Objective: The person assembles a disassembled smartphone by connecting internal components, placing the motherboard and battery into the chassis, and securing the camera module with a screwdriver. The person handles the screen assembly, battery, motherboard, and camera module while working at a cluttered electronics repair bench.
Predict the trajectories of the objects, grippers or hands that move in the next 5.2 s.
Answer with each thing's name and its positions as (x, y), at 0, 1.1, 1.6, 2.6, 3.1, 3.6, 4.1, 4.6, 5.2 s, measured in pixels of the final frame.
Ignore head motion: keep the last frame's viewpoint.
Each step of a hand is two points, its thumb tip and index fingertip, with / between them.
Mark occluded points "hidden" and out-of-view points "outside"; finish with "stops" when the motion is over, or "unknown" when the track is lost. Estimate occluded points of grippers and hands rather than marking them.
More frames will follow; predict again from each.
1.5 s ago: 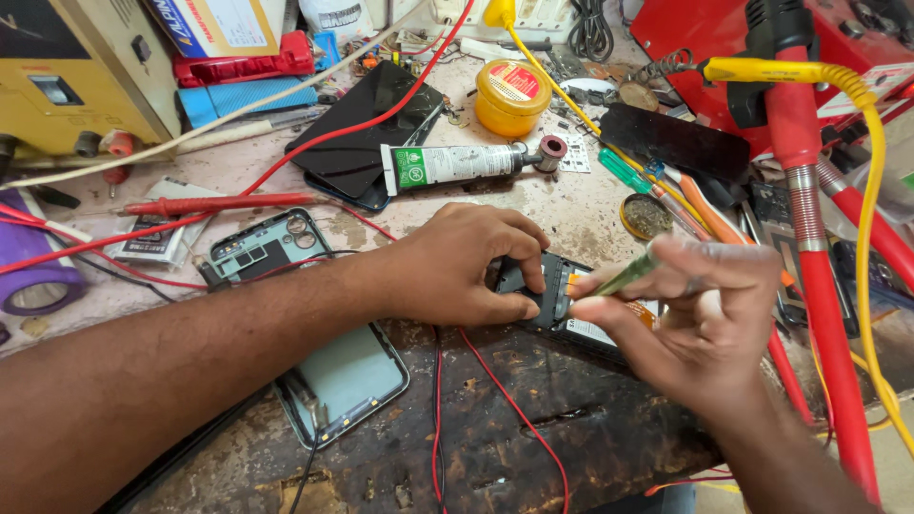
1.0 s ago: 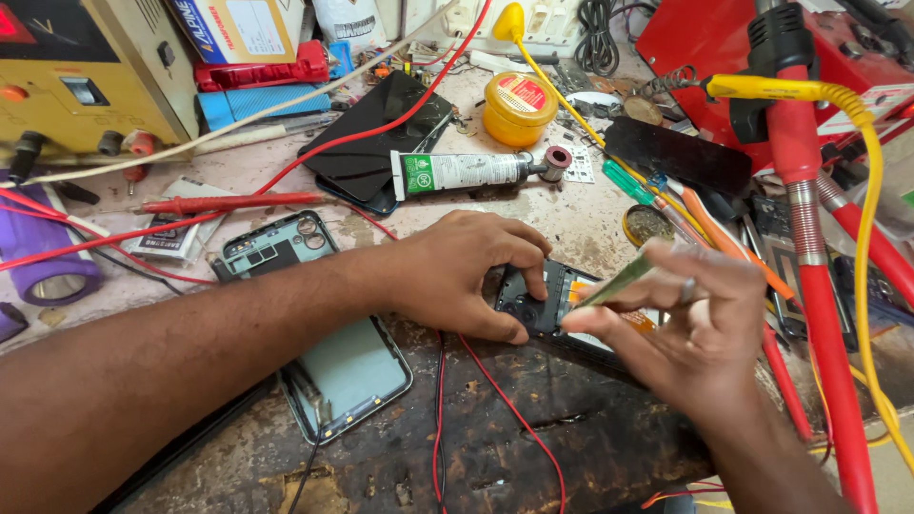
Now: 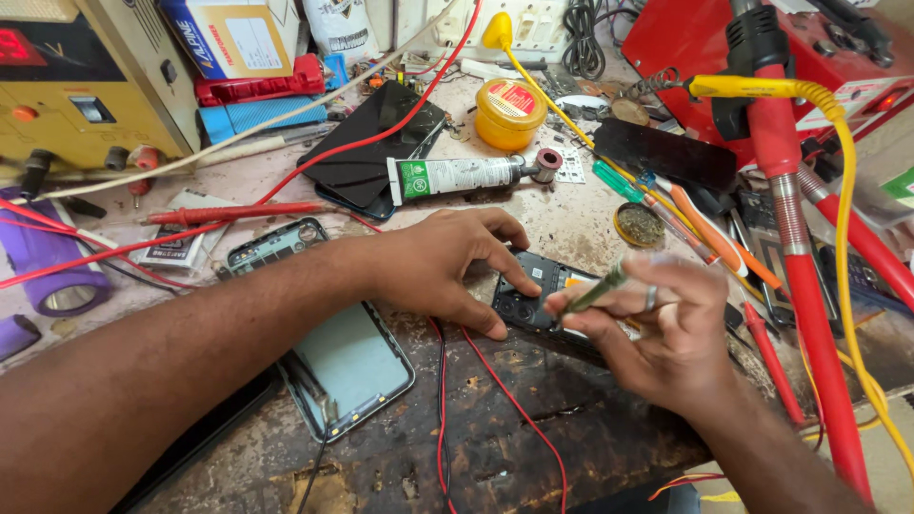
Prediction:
green precision screwdriver: (591, 296) (597, 181) (602, 178) (567, 183) (569, 177) (568, 177) (562, 188) (552, 197) (545, 203)
left hand: (490, 337)/(530, 295) (485, 348)/(508, 225) (483, 348)/(507, 235) (491, 321)/(494, 254) (510, 278)/(512, 247) (510, 264)/(509, 250) (510, 275)/(506, 259) (474, 259)/(515, 261) (477, 260)/(509, 266)
right hand: (579, 327)/(634, 267) (572, 203)/(637, 135) (575, 196)/(644, 125) (543, 202)/(602, 126) (546, 194)/(614, 117) (541, 199)/(620, 124) (541, 220)/(607, 143) (538, 226)/(592, 150) (530, 235)/(576, 150)

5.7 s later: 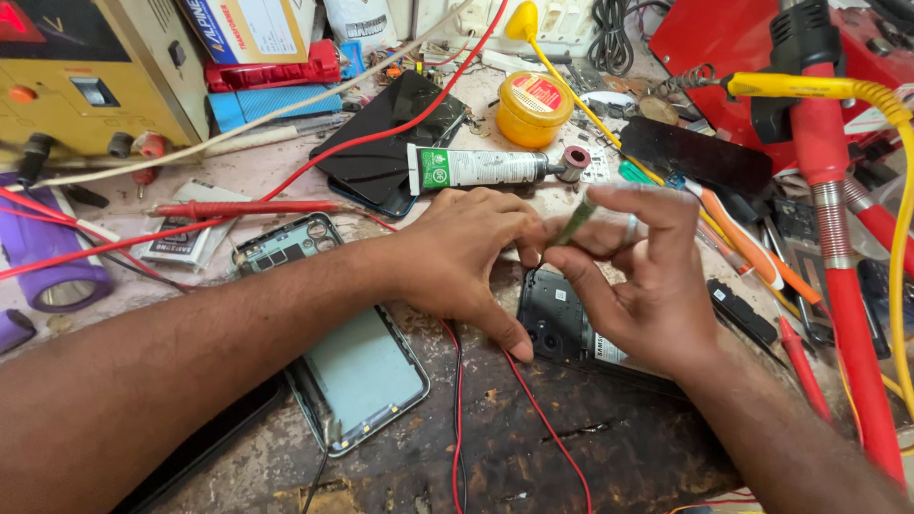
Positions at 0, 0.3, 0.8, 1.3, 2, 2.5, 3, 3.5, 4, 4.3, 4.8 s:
green precision screwdriver: (568, 227) (585, 222) (582, 217) (588, 212) (582, 221) (591, 202) (652, 183) (641, 185) (641, 187) (633, 185) (630, 189)
opened black smartphone with exposed battery: (600, 330) (603, 335) (605, 332) (610, 327) (620, 337) stops
left hand: (519, 356)/(526, 261) (515, 358)/(523, 267) (519, 360)/(523, 269) (528, 352)/(538, 255) (532, 356)/(529, 262) (535, 353)/(542, 258) (536, 254)/(545, 227) (513, 236)/(532, 226) (539, 265)/(552, 232) (545, 278)/(550, 252) (548, 274)/(546, 258)
right hand: (558, 256)/(606, 191) (561, 238)/(629, 172) (553, 247)/(630, 181) (565, 243)/(632, 179) (561, 252)/(619, 185) (564, 238)/(632, 147) (619, 207)/(704, 148) (609, 206)/(694, 147) (605, 212)/(707, 139) (595, 212)/(699, 134) (597, 216)/(701, 146)

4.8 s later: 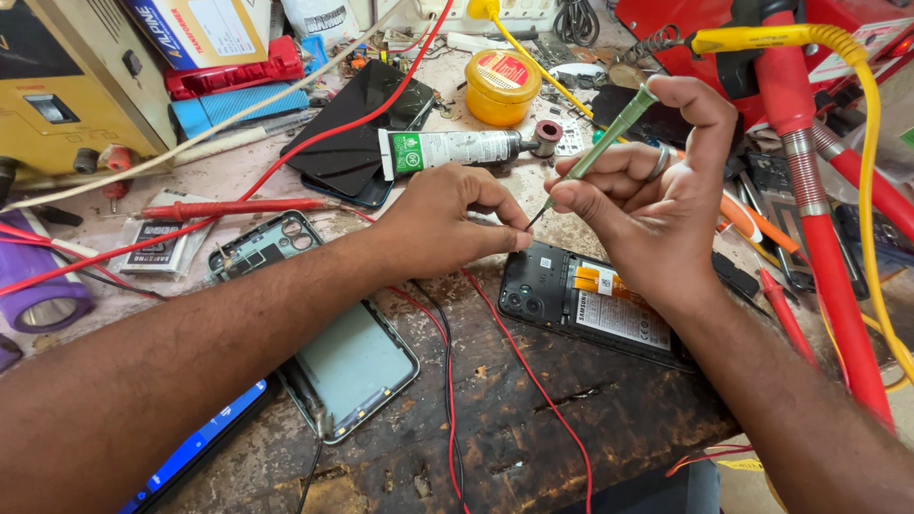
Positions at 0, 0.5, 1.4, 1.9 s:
green precision screwdriver: (590, 156) (593, 161) (576, 179) (605, 151)
left hand: (520, 248)/(517, 233) (520, 249)/(515, 235) (494, 250)/(510, 237) (507, 273)/(510, 254)
right hand: (561, 186)/(654, 105) (563, 194)/(654, 114) (555, 211)/(631, 122) (571, 179)/(667, 96)

